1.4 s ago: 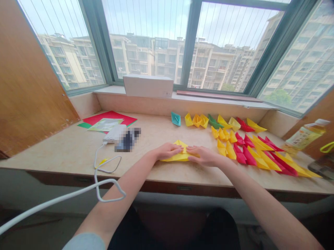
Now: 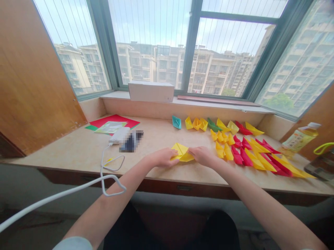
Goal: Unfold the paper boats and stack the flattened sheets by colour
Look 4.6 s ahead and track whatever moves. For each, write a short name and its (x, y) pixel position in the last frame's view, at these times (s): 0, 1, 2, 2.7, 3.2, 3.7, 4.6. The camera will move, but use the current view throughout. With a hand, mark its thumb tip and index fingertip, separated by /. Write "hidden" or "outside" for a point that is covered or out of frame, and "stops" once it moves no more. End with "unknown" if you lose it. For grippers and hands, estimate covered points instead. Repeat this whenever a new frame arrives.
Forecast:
yellow folded paper boat: (182, 153) (181, 154) (182, 154) (180, 152) (181, 150) (181, 126) (170, 125)
right hand: (191, 153)/(191, 155) (189, 151)/(186, 148) (189, 155)/(186, 155) (189, 148)/(186, 147) (192, 145)/(187, 146) (186, 125)/(190, 111) (174, 135)/(170, 128)

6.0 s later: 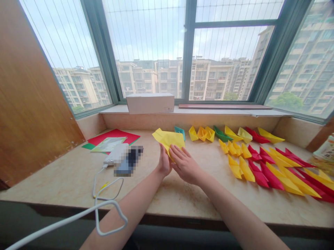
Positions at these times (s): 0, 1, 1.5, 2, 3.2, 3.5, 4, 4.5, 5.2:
yellow folded paper boat: (170, 140) (179, 151) (177, 146) (168, 143) (184, 134) (184, 136) (193, 140) stops
left hand: (160, 143)/(176, 139) (172, 142)/(187, 143) (167, 140)/(182, 143) unknown
right hand: (173, 164)/(167, 151) (182, 152)/(185, 138) (175, 157)/(195, 141) (168, 170)/(165, 157) (199, 144)/(199, 136) (201, 146)/(201, 134) (216, 136)/(210, 135) (208, 138)/(206, 144) (212, 136)/(207, 141)

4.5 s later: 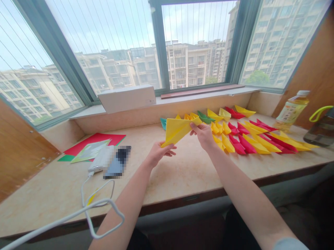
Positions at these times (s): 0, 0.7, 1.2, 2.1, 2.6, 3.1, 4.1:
yellow folded paper boat: (177, 130) (177, 130) (176, 125) (173, 126) (174, 130) (171, 131) (168, 130)
left hand: (175, 144)/(176, 144) (173, 142)/(175, 143) (162, 135)/(165, 133) (165, 136)/(163, 133) (171, 141)/(172, 140) (164, 139)/(164, 137) (162, 139)/(161, 137)
right hand: (191, 124)/(190, 129) (194, 121)/(191, 126) (195, 121)/(195, 120) (191, 125)/(192, 120) (190, 125)/(195, 115) (192, 124)/(189, 126) (190, 125)/(189, 122)

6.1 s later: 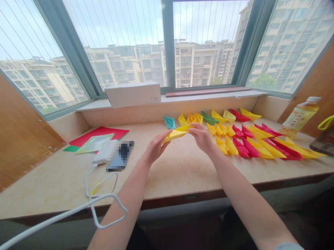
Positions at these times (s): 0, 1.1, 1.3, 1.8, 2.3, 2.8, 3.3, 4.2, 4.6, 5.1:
yellow folded paper boat: (176, 133) (176, 133) (176, 134) (174, 135) (174, 137) (176, 125) (177, 125) (178, 124) stops
left hand: (170, 142)/(172, 131) (173, 142)/(173, 142) (174, 143)/(173, 144) (169, 141)/(169, 140) (171, 141)/(170, 136) (165, 135)/(163, 128) (163, 134)/(160, 128) (165, 134)/(163, 133) (165, 134)/(165, 134) (162, 132)/(159, 126)
right hand: (189, 132)/(186, 132) (191, 129)/(188, 125) (190, 129)/(188, 127) (189, 130)/(187, 130) (188, 133)/(188, 138) (193, 126)/(193, 131) (194, 126)/(193, 129) (196, 125)/(194, 127) (197, 124)/(195, 120) (195, 125)/(197, 126)

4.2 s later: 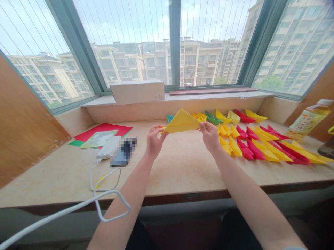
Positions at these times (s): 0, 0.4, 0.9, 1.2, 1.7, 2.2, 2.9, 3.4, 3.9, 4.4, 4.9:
yellow folded paper boat: (182, 122) (182, 122) (183, 122) (178, 124) (177, 127) (180, 126) (180, 126) (178, 127) (176, 128) (178, 127) (171, 133)
left hand: (169, 132)/(166, 131) (168, 131)/(169, 132) (166, 130)/(162, 124) (164, 130)/(164, 128) (165, 133)/(164, 130) (164, 136)/(168, 131) (167, 137)/(169, 135) (168, 136)/(170, 140) (173, 137)/(172, 139) (167, 136)/(168, 136) (168, 134)/(169, 143)
right hand: (200, 124)/(198, 126) (201, 123)/(199, 119) (200, 124)/(201, 125) (196, 125)/(195, 124) (189, 132)/(190, 124) (196, 130)/(192, 124) (198, 128)/(197, 129) (193, 131)/(191, 132) (189, 133)/(187, 132) (195, 129)/(194, 127) (185, 138)/(182, 139)

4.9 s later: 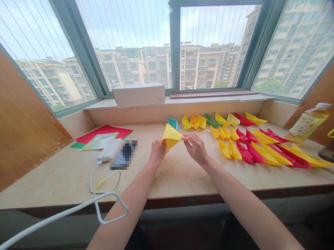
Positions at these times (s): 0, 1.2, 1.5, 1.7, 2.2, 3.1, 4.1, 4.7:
yellow folded paper boat: (171, 136) (170, 131) (177, 137) (177, 138) (183, 141) (179, 138) (177, 132) (178, 129)
left hand: (168, 137)/(169, 146) (174, 136)/(174, 133) (180, 143)/(180, 141) (178, 140)/(180, 144) (183, 146)/(180, 151) (177, 141)/(175, 148) (169, 134)/(169, 130) (167, 133)/(167, 126)
right hand: (185, 140)/(181, 142) (183, 138)/(180, 134) (184, 135)/(182, 136) (185, 135)/(182, 138) (193, 129)/(189, 136) (186, 134)/(184, 144) (182, 138)/(189, 124) (182, 140)/(179, 132)

